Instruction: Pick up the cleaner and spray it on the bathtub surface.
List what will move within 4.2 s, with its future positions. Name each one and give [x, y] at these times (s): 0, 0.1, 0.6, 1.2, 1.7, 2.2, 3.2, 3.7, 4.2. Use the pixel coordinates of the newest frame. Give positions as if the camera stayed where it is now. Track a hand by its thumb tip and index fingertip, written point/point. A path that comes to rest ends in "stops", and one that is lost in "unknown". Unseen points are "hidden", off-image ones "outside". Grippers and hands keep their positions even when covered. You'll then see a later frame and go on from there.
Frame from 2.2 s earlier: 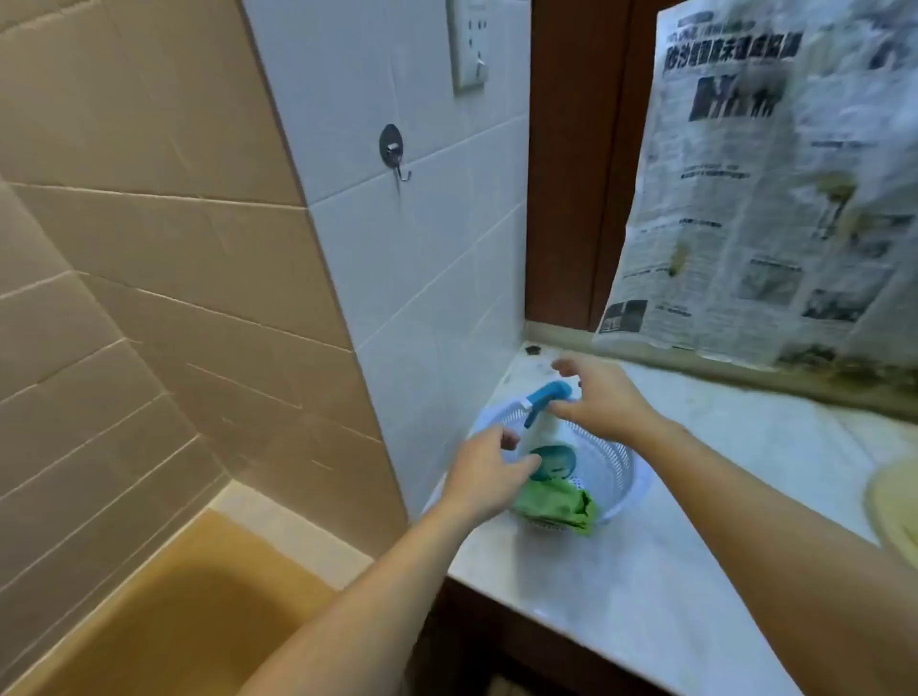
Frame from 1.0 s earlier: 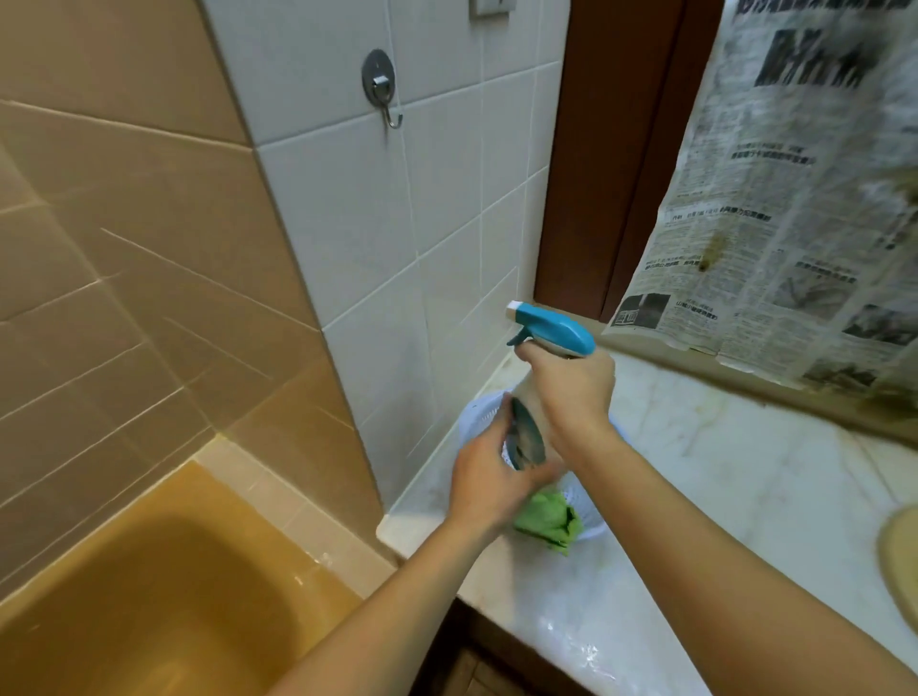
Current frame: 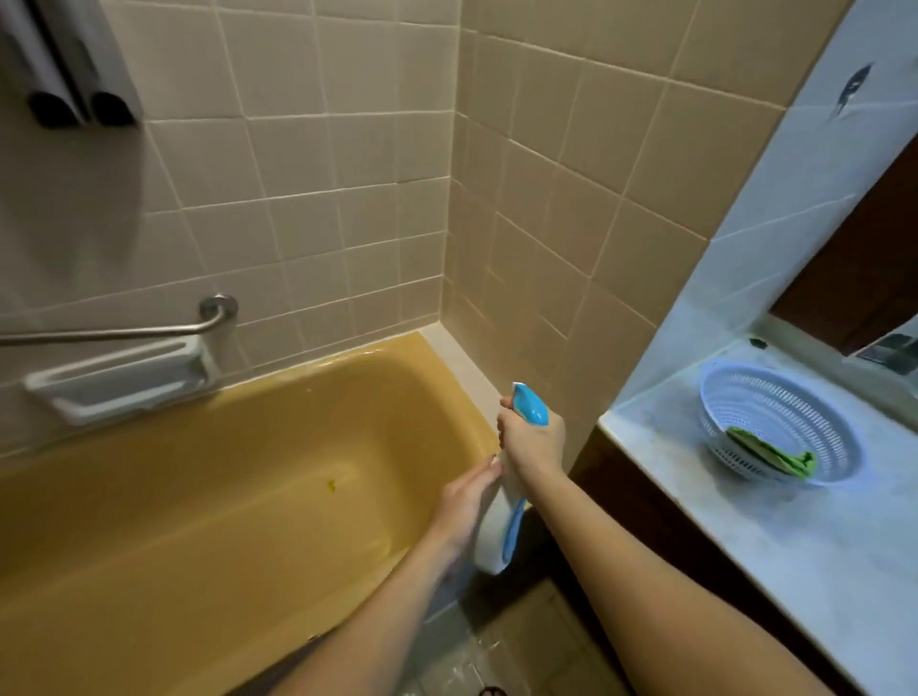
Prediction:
white spray bottle with blue trigger: [509, 488] [503, 508] [513, 486] [435, 451] [208, 531] outside outside outside outside
left hand: [503, 472]/[514, 466] [496, 486]/[509, 492] [517, 494]/[498, 471] [427, 455]/[413, 436] [188, 534]/[184, 513] outside outside outside outside
right hand: [500, 420]/[497, 411] [495, 438]/[493, 441] [509, 439]/[506, 441] [415, 409]/[417, 413] [178, 481]/[188, 483] outside [118, 684]/[115, 686] [459, 659]/[469, 658] outside

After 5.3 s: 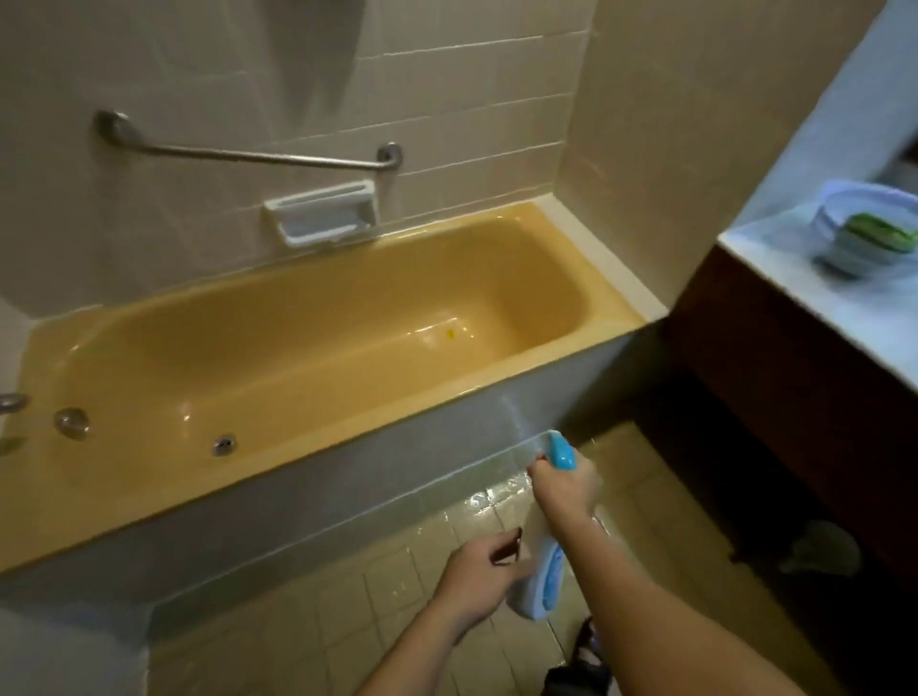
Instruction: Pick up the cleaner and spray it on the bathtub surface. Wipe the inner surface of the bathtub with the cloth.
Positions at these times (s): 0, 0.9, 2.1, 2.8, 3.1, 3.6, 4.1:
white spray bottle with blue trigger: [544, 538] outside outside outside outside outside hidden
green cloth: [879, 232] [879, 232] [879, 232] [882, 229] [896, 223] [909, 135] [619, 245]
left hand: [529, 564]/[523, 533] outside outside [852, 211]/[854, 200] [852, 215]/[853, 201] [807, 171]/[792, 167] [571, 270]/[559, 277]
right hand: [537, 465]/[543, 468] outside outside [881, 228]/[886, 219] [911, 225]/[908, 227] outside [626, 241]/[611, 235]

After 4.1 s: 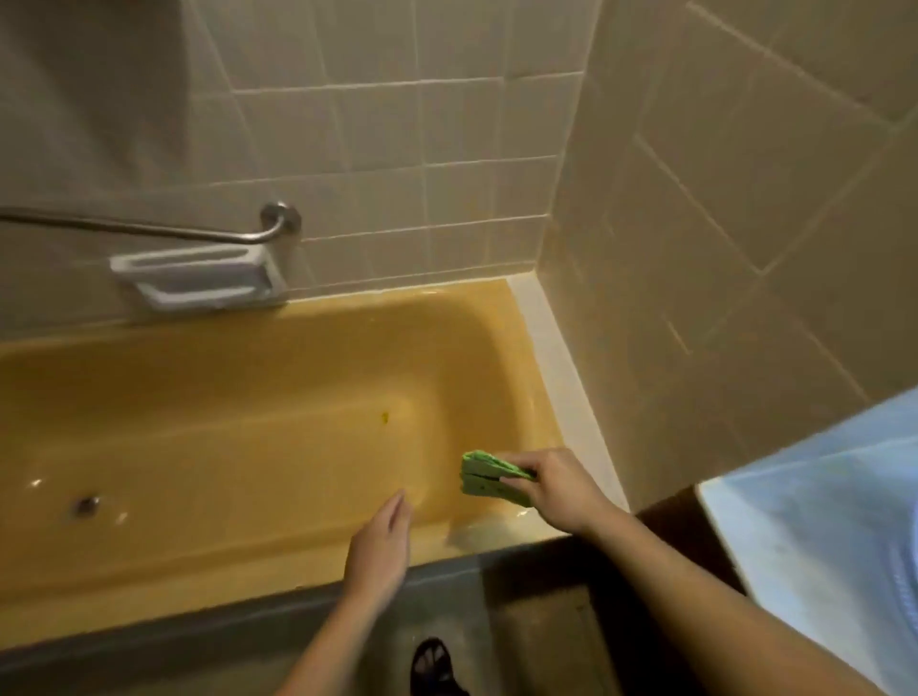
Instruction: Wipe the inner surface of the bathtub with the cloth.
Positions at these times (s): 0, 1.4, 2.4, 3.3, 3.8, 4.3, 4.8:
green cloth: [495, 476] [443, 518] [404, 538] [406, 537] [352, 542] [342, 553] [370, 543]
left hand: [405, 500]/[403, 490] [306, 535]/[308, 560] [289, 536]/[288, 559] [270, 542]/[273, 562] [250, 544]/[258, 558] [245, 553]/[246, 564] [228, 560]/[229, 569]
right hand: [502, 479]/[482, 460] [420, 523]/[417, 514] [379, 539]/[357, 528] [375, 533]/[365, 527] [325, 542]/[305, 537] [301, 549]/[296, 540] [332, 541]/[333, 533]

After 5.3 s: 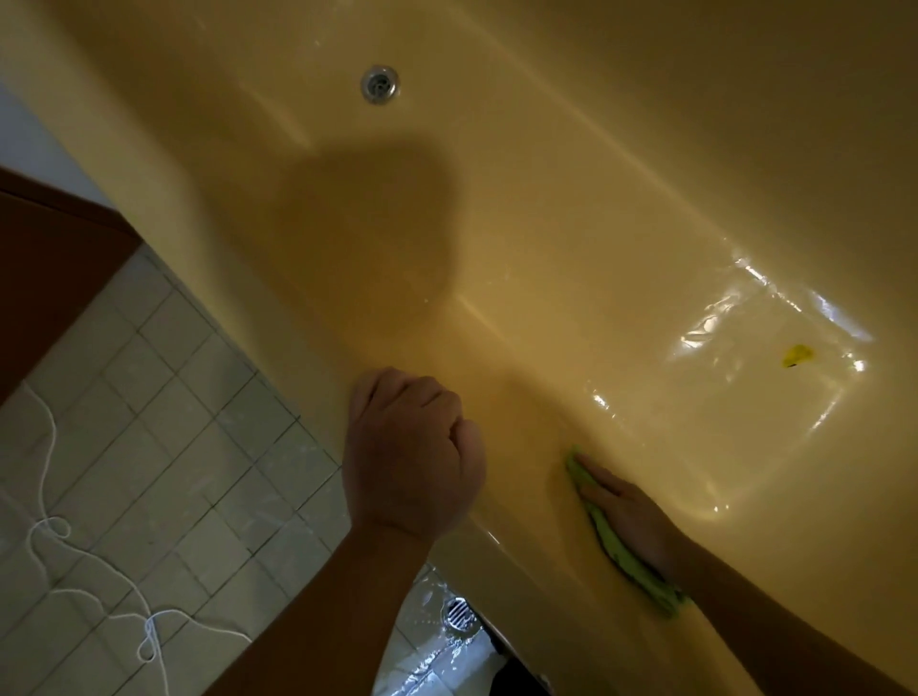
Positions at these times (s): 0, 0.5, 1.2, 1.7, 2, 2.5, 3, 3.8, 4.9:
green cloth: [617, 542] [549, 529] [524, 487] [475, 439] [516, 450] [426, 412] [415, 369] [353, 317] [290, 270]
left hand: [441, 413]/[443, 432] [420, 390]/[425, 407] [387, 357]/[394, 392] [362, 339]/[372, 360] [345, 326]/[361, 335] [322, 290]/[330, 322] [288, 255]/[299, 274] [243, 206]/[267, 221] [188, 152]/[222, 165]
right hand: [578, 476]/[571, 447] [509, 477]/[494, 418] [486, 441]/[481, 390] [436, 384]/[431, 345] [483, 393]/[480, 369] [396, 367]/[386, 324] [383, 316]/[389, 282] [334, 283]/[320, 240] [265, 239]/[258, 192]

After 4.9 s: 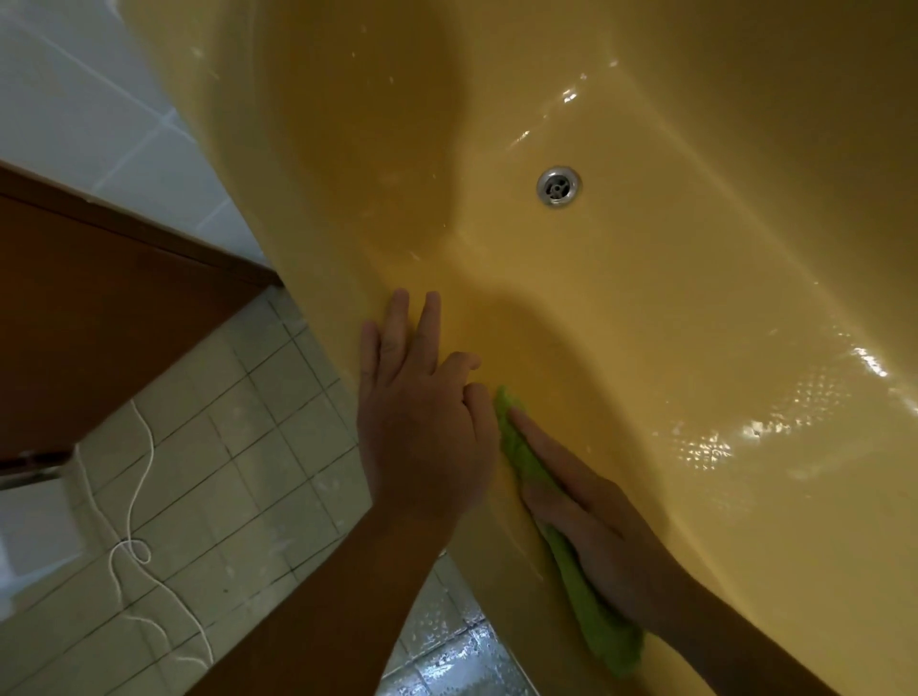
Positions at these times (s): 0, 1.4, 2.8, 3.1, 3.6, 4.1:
green cloth: [564, 542] [546, 447] [521, 400] [385, 253] [434, 315] [456, 312]
left hand: [462, 374]/[469, 359] [359, 229]/[364, 186] [297, 113]/[319, 89] [304, 51]/[319, 20] outside outside
right hand: [524, 480]/[517, 414] [529, 378]/[524, 363] [501, 336]/[515, 355] [368, 214]/[372, 170] [434, 259]/[452, 254] [460, 269]/[480, 264]

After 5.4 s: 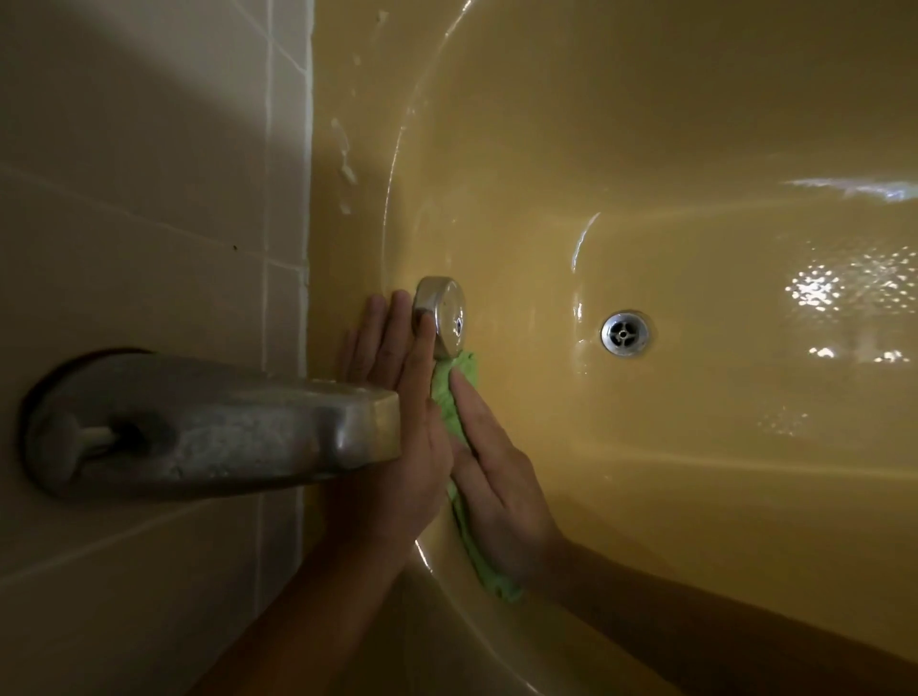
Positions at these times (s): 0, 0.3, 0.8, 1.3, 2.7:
green cloth: [465, 481] [520, 434] [486, 348] [467, 164] [592, 189]
left hand: [415, 372]/[420, 314] [394, 360]/[419, 294] [405, 302]/[415, 268] [407, 309]/[419, 262] [617, 168]/[627, 178]
right hand: [451, 441]/[453, 375] [508, 390]/[527, 361] [493, 295]/[513, 279] [466, 140]/[519, 95] [635, 195]/[656, 109]

